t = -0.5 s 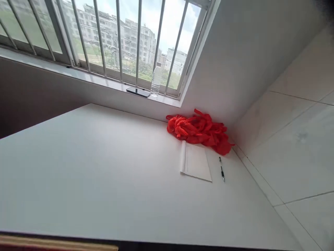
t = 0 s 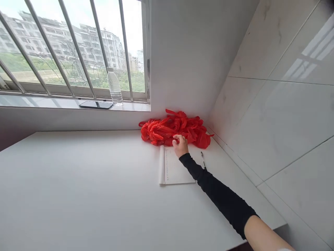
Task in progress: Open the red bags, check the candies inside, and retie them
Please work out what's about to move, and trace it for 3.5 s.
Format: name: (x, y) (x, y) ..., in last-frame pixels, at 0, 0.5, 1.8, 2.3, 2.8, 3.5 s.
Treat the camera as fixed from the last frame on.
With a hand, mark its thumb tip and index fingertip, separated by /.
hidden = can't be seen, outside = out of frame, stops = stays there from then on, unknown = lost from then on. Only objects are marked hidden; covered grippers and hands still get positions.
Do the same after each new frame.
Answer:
red plastic bag of candies: (171, 141) (174, 140) (182, 188) (186, 192) (185, 199) (182, 208)
right hand: (172, 142)/(171, 139) (181, 135)/(183, 134) (191, 176)/(190, 172) (207, 185)/(204, 179) (197, 194)/(197, 202) (200, 207)/(190, 206)

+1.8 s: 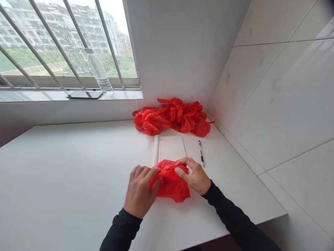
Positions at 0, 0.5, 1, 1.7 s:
red plastic bag of candies: (170, 181) (170, 187) (171, 193) (167, 202)
left hand: (156, 178)/(159, 171) (154, 187)/(151, 175) (152, 187)/(158, 181) (138, 202)/(140, 189)
right hand: (179, 170)/(179, 165) (192, 181)/(188, 175) (183, 188)/(183, 195) (187, 200)/(177, 198)

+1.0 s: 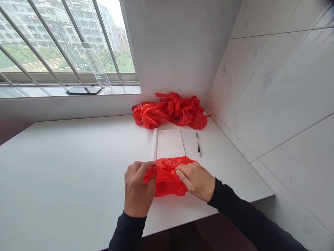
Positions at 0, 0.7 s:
red plastic bag of candies: (168, 177) (164, 185)
left hand: (150, 171)/(155, 166) (137, 179)/(139, 171)
right hand: (178, 173)/(179, 179) (182, 183)/(174, 182)

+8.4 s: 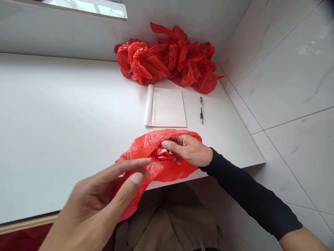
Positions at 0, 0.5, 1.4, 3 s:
right hand: (161, 143)/(165, 154) (161, 143)/(157, 157) (169, 149)/(160, 149) (168, 152)/(169, 153)

